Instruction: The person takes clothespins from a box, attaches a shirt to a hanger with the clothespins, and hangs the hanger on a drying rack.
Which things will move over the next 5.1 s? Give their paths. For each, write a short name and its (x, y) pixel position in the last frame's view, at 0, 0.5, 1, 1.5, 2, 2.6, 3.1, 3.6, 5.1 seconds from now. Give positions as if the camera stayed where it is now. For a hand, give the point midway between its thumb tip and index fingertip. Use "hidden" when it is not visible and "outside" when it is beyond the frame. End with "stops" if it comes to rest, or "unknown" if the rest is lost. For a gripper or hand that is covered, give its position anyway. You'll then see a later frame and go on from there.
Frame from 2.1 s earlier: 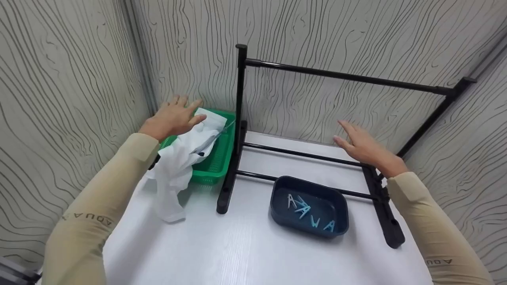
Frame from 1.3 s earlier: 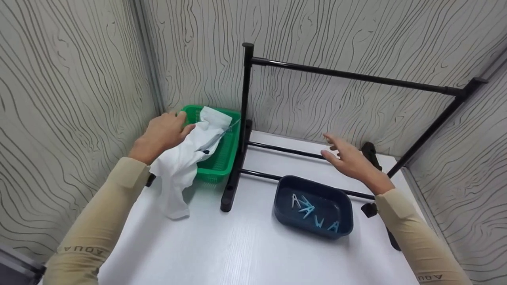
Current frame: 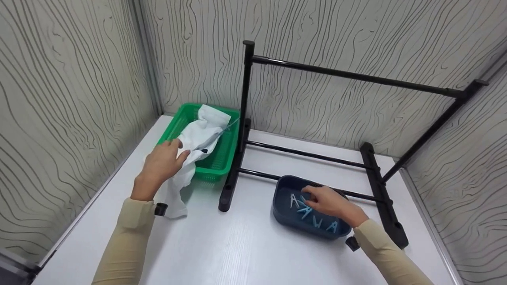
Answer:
white T-shirt: (193, 146) (193, 146) (193, 146) (187, 147) (187, 148) (188, 146) (191, 146) (184, 145) (209, 145)
blue wire hanger: (219, 134) (219, 134) (219, 134) (220, 133) (220, 133) (213, 128) (208, 125) (203, 115) (229, 109)
light blue clothespin: (303, 201) (303, 201) (303, 202) (301, 200) (302, 200) (303, 199) (309, 194) (312, 183) (319, 158)
left hand: (191, 157) (190, 166) (191, 171) (191, 175) (190, 174) (184, 167) (173, 163) (158, 153) (159, 153)
right hand: (308, 205) (307, 215) (307, 218) (306, 221) (307, 219) (309, 216) (313, 207) (313, 191) (324, 166)

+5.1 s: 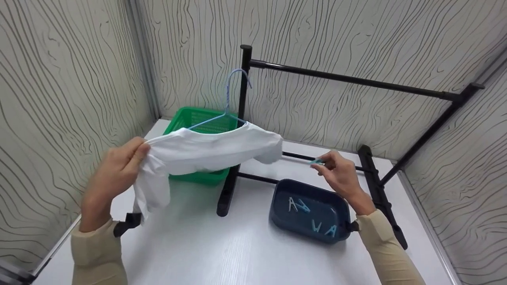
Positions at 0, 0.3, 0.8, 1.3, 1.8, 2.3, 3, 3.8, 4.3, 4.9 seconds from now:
white T-shirt: (206, 153) (218, 155) (231, 157) (239, 164) (244, 166) (248, 164) (253, 164) (250, 161) (243, 159) (234, 156)
blue wire hanger: (227, 114) (239, 119) (253, 122) (264, 129) (272, 134) (275, 131) (278, 129) (273, 123) (266, 117) (253, 110)
light blue clothespin: (317, 162) (319, 156) (316, 149) (315, 148) (311, 150) (312, 151) (317, 148) (313, 142) (304, 135) (288, 126)
left hand: (156, 158) (166, 159) (181, 159) (192, 164) (199, 166) (201, 164) (206, 163) (203, 159) (197, 153) (186, 150)
right hand: (322, 170) (324, 165) (323, 159) (323, 158) (319, 158) (321, 158) (325, 155) (328, 149) (321, 161) (314, 182)

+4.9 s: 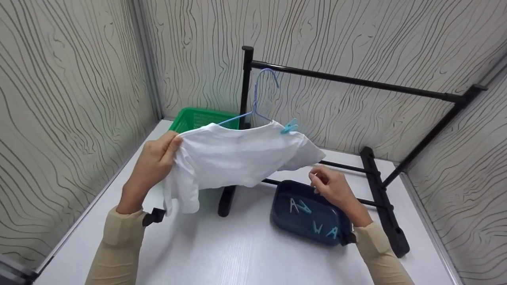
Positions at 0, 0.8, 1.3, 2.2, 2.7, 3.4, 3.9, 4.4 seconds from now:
white T-shirt: (234, 157) (228, 156) (226, 155) (223, 158) (223, 159) (223, 160) (227, 162) (233, 165)
blue wire hanger: (254, 111) (243, 107) (239, 107) (232, 110) (232, 112) (234, 113) (241, 116) (253, 122)
light blue clothespin: (289, 127) (280, 120) (274, 118) (268, 122) (267, 123) (268, 125) (273, 129) (282, 136)
light blue clothespin: (318, 228) (318, 228) (318, 228) (319, 221) (320, 221) (318, 218) (322, 207) (322, 191)
left hand: (188, 150) (183, 147) (180, 148) (178, 151) (179, 151) (180, 151) (186, 154) (196, 158)
right hand: (315, 184) (316, 209) (320, 221) (320, 229) (320, 232) (320, 228) (324, 214) (324, 195)

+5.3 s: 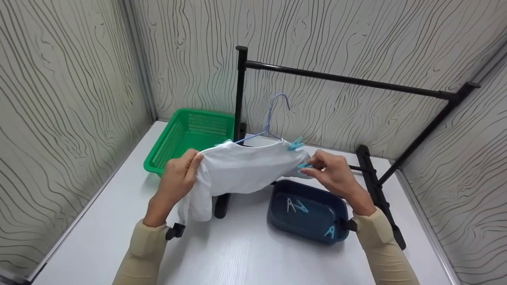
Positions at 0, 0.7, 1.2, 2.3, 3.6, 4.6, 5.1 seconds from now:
blue wire hanger: (266, 131) (284, 138) (295, 135) (300, 143) (296, 128) (298, 123) (294, 117)
light blue clothespin: (295, 145) (307, 151) (317, 156) (318, 160) (317, 140) (310, 128) (300, 118)
light blue clothespin: (304, 167) (275, 156) (254, 154) (250, 156) (247, 149) (266, 155) (277, 159)
left hand: (209, 166) (222, 172) (232, 175) (239, 176) (242, 170) (264, 180) (274, 186)
right hand: (312, 176) (287, 166) (266, 165) (258, 165) (254, 159) (265, 165) (272, 167)

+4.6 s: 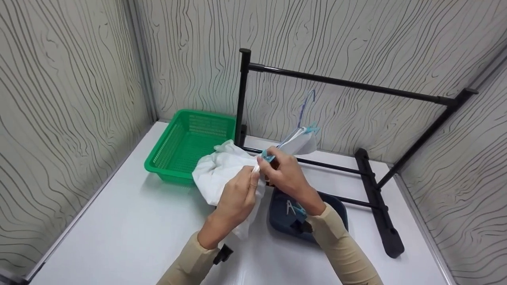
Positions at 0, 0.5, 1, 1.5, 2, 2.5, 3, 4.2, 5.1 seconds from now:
white T-shirt: (234, 168) (240, 169) (263, 173) (267, 177) (270, 177) (276, 176) (281, 175) (291, 173) (302, 171)
blue wire hanger: (299, 125) (296, 119) (303, 117) (311, 113) (314, 113) (321, 111) (324, 113) (334, 109) (348, 107)
light blue clothespin: (311, 130) (301, 120) (302, 114) (305, 110) (305, 108) (309, 106) (311, 109) (317, 104) (325, 104)
light blue clothespin: (268, 156) (278, 160) (293, 160) (307, 160) (314, 162) (325, 160) (331, 160) (346, 154) (364, 152)
left hand: (265, 181) (275, 187) (261, 182) (230, 167) (205, 163) (176, 160) (161, 161) (155, 165) (147, 162)
right hand: (266, 167) (273, 168) (288, 168) (300, 169) (307, 171) (318, 170) (325, 171) (340, 167) (358, 164)

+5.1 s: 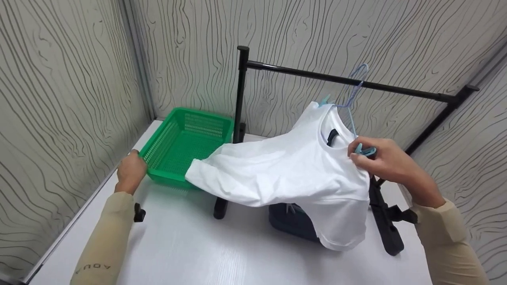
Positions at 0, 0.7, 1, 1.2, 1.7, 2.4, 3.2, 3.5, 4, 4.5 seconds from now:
white T-shirt: (301, 170) (306, 179) (318, 187) (317, 185) (306, 181) (288, 177) (276, 179) (274, 180) (264, 182) (257, 184)
blue wire hanger: (348, 105) (364, 107) (367, 106) (364, 104) (345, 96) (316, 88) (294, 89) (290, 89) (279, 92) (273, 94)
light blue clothespin: (324, 102) (338, 103) (341, 103) (339, 102) (322, 94) (298, 89) (281, 92) (280, 91) (274, 94) (270, 96)
light blue clothespin: (364, 151) (384, 153) (387, 152) (385, 149) (362, 138) (328, 123) (301, 120) (295, 121) (278, 127) (266, 133)
left hand: (145, 162) (140, 164) (137, 165) (137, 165) (142, 162) (148, 160) (156, 161) stops
right hand: (358, 163) (376, 166) (380, 164) (375, 162) (354, 150) (321, 137) (295, 133) (289, 132) (273, 137) (261, 141)

